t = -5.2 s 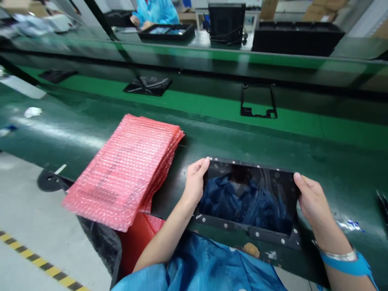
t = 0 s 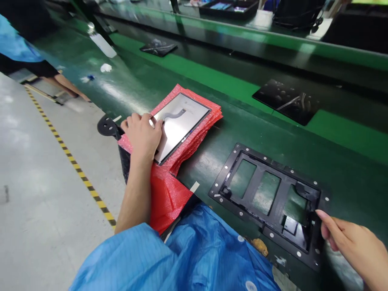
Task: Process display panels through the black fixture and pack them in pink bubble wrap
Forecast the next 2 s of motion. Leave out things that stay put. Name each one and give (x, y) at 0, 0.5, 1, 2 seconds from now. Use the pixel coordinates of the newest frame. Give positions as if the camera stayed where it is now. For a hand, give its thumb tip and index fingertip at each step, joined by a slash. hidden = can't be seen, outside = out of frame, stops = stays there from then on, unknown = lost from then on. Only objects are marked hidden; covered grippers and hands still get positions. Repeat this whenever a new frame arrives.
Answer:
silver-backed display panel with ribbon cable: (176, 125) (172, 119) (249, 173) (242, 169)
left hand: (161, 121)/(156, 121) (138, 106)/(130, 120) (239, 158)/(226, 156) (246, 158)/(249, 149)

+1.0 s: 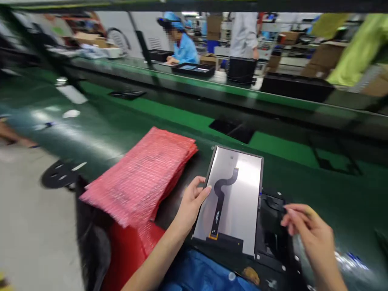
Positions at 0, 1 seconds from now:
left hand: (216, 186)/(207, 186) (223, 184)/(224, 176)
right hand: (290, 210)/(287, 210) (358, 247)/(364, 258)

